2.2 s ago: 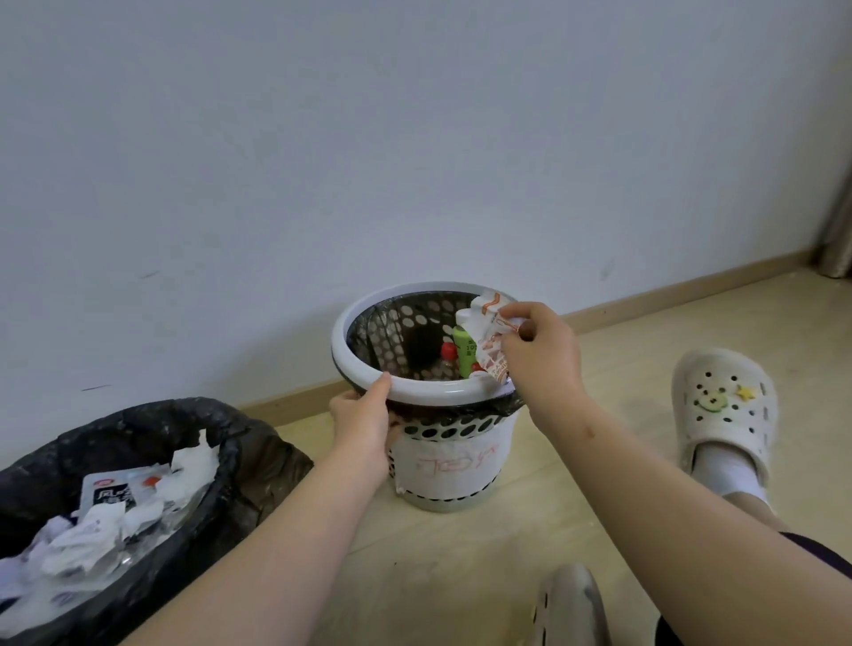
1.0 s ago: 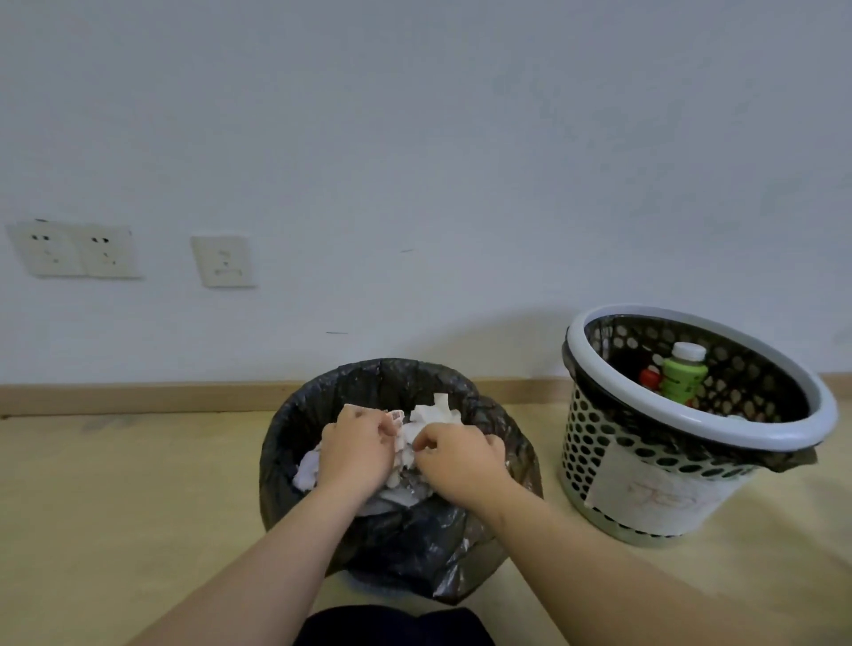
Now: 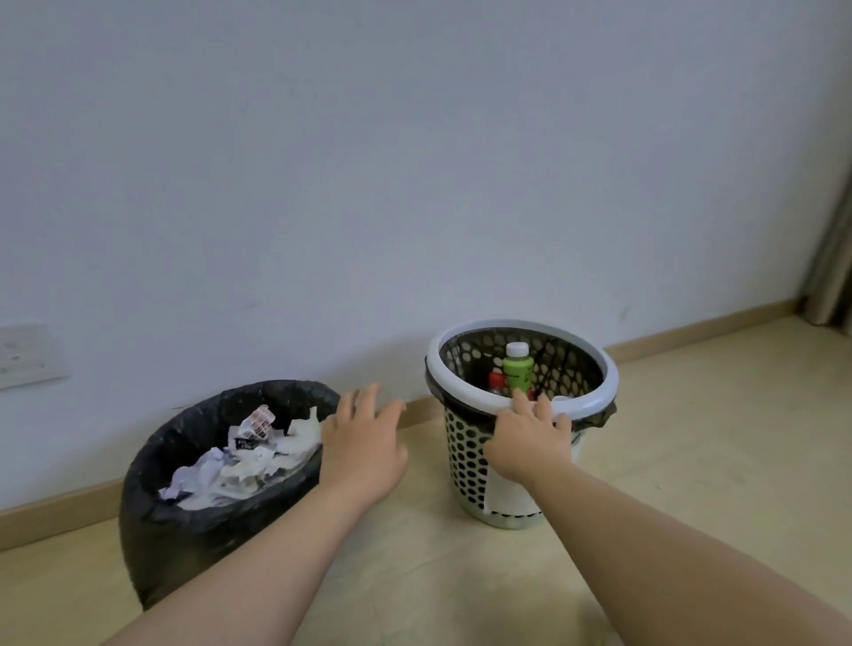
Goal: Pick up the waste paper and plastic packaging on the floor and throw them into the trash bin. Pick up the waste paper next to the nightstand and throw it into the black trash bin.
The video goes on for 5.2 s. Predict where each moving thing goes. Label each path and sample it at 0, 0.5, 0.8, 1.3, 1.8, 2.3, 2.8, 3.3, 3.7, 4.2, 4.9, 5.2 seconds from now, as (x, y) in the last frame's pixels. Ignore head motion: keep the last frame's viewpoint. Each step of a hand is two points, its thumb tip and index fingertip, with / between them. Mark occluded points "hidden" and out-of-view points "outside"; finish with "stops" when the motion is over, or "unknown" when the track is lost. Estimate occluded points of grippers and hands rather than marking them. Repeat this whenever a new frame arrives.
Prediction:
left hand: (399, 433)/(401, 393) (471, 406)/(483, 400) (511, 378)/(525, 370) (510, 330)/(523, 327) (487, 273)/(496, 266) (523, 267)/(533, 263) (505, 223)/(510, 227) (280, 9)/(300, 3) outside unknown
right hand: (501, 434)/(500, 408) (564, 414)/(557, 411) (605, 408)/(591, 411) (560, 326)/(546, 333) (508, 265)/(502, 265) (544, 277)/(538, 279) (543, 233)/(537, 239) outside outside unknown

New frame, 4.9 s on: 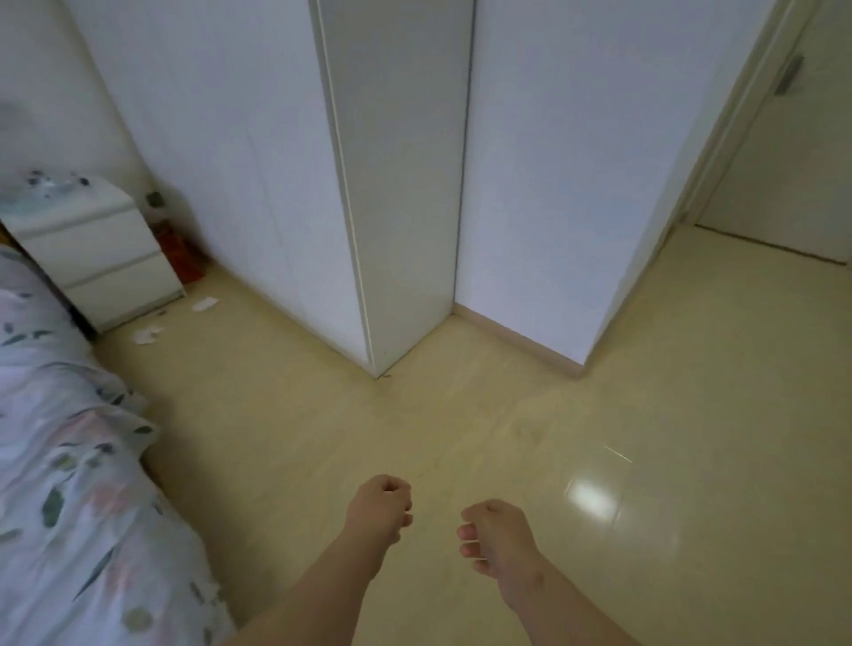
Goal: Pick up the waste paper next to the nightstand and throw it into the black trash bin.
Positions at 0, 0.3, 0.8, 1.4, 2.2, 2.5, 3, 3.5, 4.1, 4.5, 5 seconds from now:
crumpled white tissue: (146, 336) (146, 336) (146, 336) (146, 336) (146, 336) (146, 336) (146, 336) (145, 334) (137, 337) (131, 317) (111, 212)
flat white tissue piece: (204, 304) (204, 304) (204, 304) (204, 304) (204, 304) (204, 304) (204, 304) (186, 318) (158, 323) (159, 310) (131, 213)
small crumpled printed paper scrap: (160, 313) (160, 313) (160, 313) (160, 313) (160, 313) (160, 313) (160, 313) (160, 313) (153, 320) (159, 309) (127, 215)
left hand: (404, 491)/(413, 490) (352, 409)/(360, 406) (222, 320)/(228, 318) (162, 246)/(167, 244) (83, 220)/(87, 218) (84, 238)/(88, 235) (139, 314)/(132, 312) (140, 332)/(146, 331) (126, 325)/(131, 335) (121, 316)/(123, 310) (101, 209)/(105, 207)
right hand: (462, 517)/(459, 518) (410, 406)/(406, 405) (275, 321)/(269, 318) (207, 242)/(202, 241) (123, 217)/(120, 216) (124, 232)/(121, 229) (169, 305)/(174, 306) (181, 313)/(181, 314) (153, 320)/(153, 319) (155, 305)/(155, 305) (125, 210)/(123, 210)

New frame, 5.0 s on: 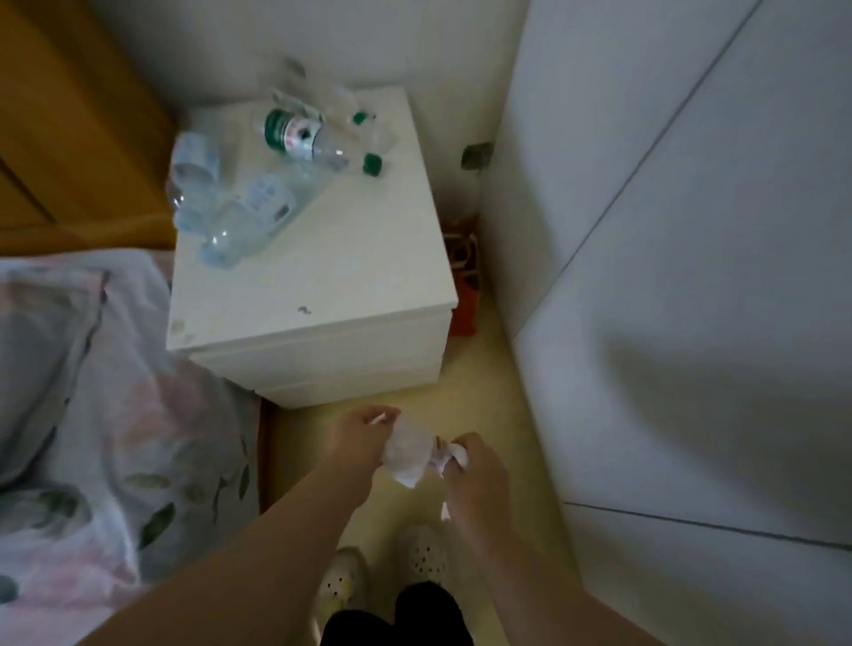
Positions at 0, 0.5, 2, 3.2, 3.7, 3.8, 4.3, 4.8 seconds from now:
crumpled white tissue: (407, 450) (535, 488) hidden hidden hidden hidden hidden hidden
flat white tissue piece: (455, 459) (621, 507) hidden hidden hidden hidden hidden hidden
small crumpled printed paper scrap: (441, 456) (593, 493) hidden hidden hidden hidden hidden hidden
left hand: (388, 421)/(399, 415) (565, 463)/(557, 453) unknown
right hand: (446, 460)/(441, 459) (623, 474)/(606, 481) unknown

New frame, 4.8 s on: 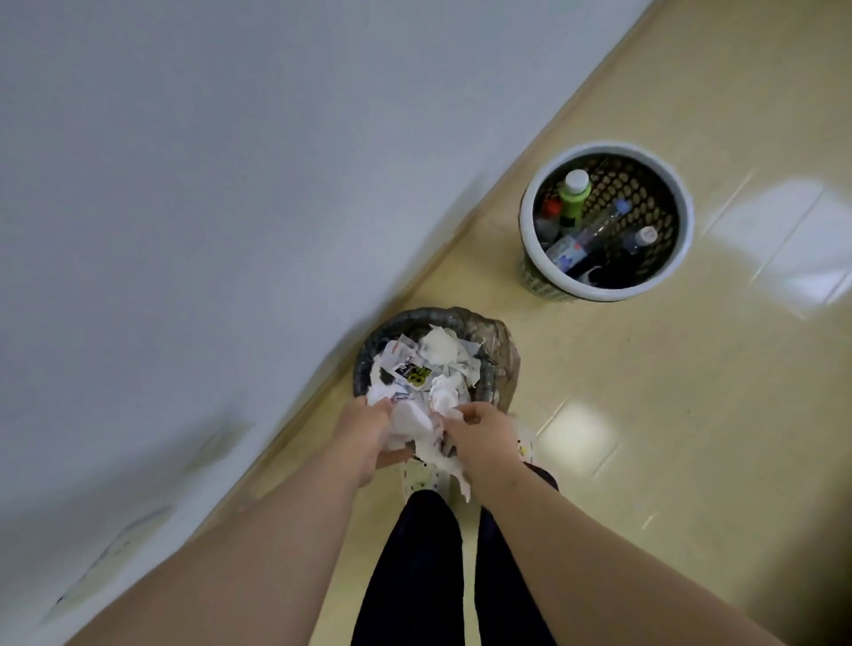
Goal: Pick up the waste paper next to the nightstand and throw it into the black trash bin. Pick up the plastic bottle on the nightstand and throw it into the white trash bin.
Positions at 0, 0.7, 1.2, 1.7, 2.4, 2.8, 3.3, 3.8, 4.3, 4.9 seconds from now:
crumpled white tissue: (410, 420) (429, 403) (429, 403) (429, 403) hidden hidden hidden hidden hidden hidden
left hand: (387, 400)/(376, 394) (393, 392)/(389, 386) (320, 424)/(325, 420) outside unknown
right hand: (445, 408)/(447, 410) (444, 402)/(455, 389) (430, 406)/(421, 414) outside unknown

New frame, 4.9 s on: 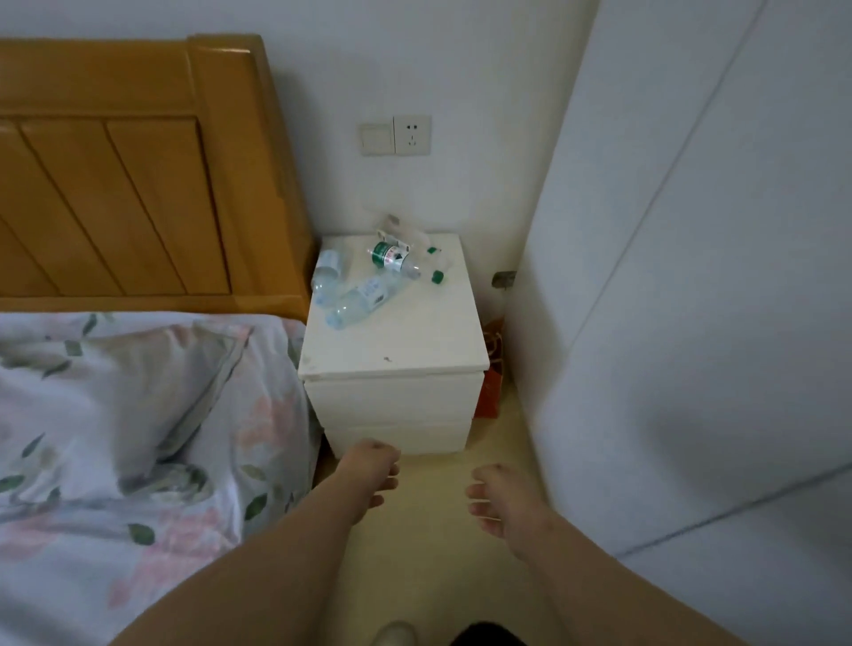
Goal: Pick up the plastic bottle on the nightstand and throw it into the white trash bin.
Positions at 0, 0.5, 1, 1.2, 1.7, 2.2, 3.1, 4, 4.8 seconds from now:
clear bottle with pale blue label: (366, 297) (366, 297) (366, 297) (369, 296) (360, 294) (359, 280) (596, 558) hidden hidden
clear bottle with green label and cap: (398, 260) (398, 260) (398, 260) (398, 258) (396, 269) (395, 275) (601, 642) hidden hidden
left hand: (395, 450)/(399, 454) (397, 285)/(399, 287) (358, 291)/(339, 283) (354, 307)/(340, 297) (362, 308)/(339, 305) (372, 294)/(346, 298) (570, 565)/(544, 560) unknown
right hand: (477, 476)/(472, 478) (454, 291)/(450, 294) (429, 258)/(438, 259) (424, 261)/(438, 258) (410, 286)/(423, 286) (405, 298)/(410, 302) (563, 633)/(535, 630) unknown

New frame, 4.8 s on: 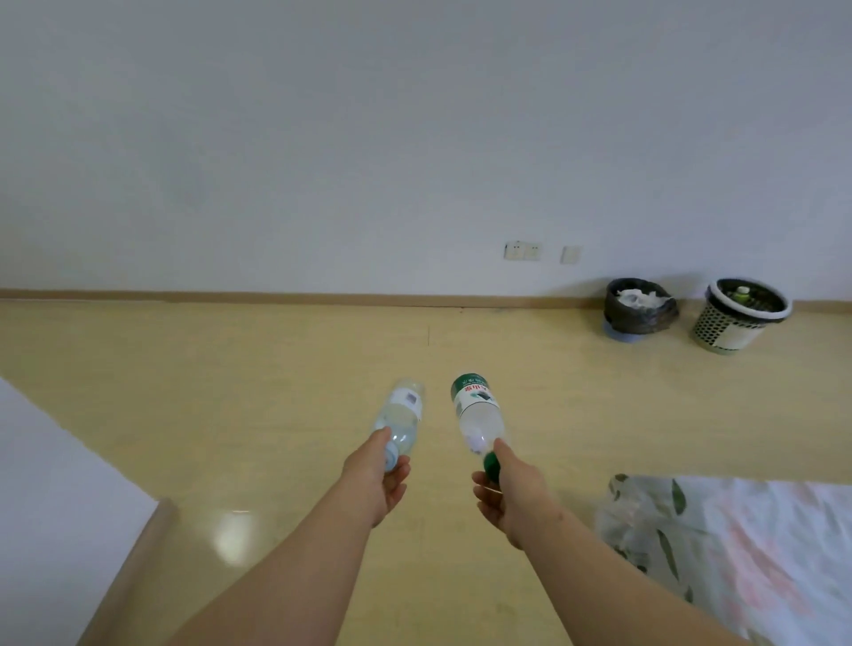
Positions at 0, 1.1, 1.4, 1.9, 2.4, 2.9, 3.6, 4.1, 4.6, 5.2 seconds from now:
clear bottle with pale blue label: (399, 417) (540, 234) (589, 222) (642, 216) (712, 240) (728, 284) (737, 296) (737, 296) (737, 296) hidden
clear bottle with green label and cap: (478, 414) (589, 239) (628, 227) (680, 220) (750, 248) (759, 295) (755, 301) (754, 304) (754, 304) hidden
left hand: (394, 430)/(396, 444) (543, 220)/(540, 227) (593, 204)/(592, 208) (650, 191)/(648, 197) (725, 214)/(726, 217) (748, 255)/(734, 260) (762, 259)/(756, 264) (749, 225)/(750, 228) (688, 199)/(696, 194) (639, 223)/(642, 220)
right hand: (495, 444)/(485, 466) (601, 237)/(595, 243) (645, 220)/(639, 225) (696, 209)/(690, 213) (773, 231)/(770, 233) (780, 273)/(778, 281) (783, 272)/(778, 280) (771, 232)/(769, 231) (707, 204)/(703, 205) (646, 213)/(649, 214)

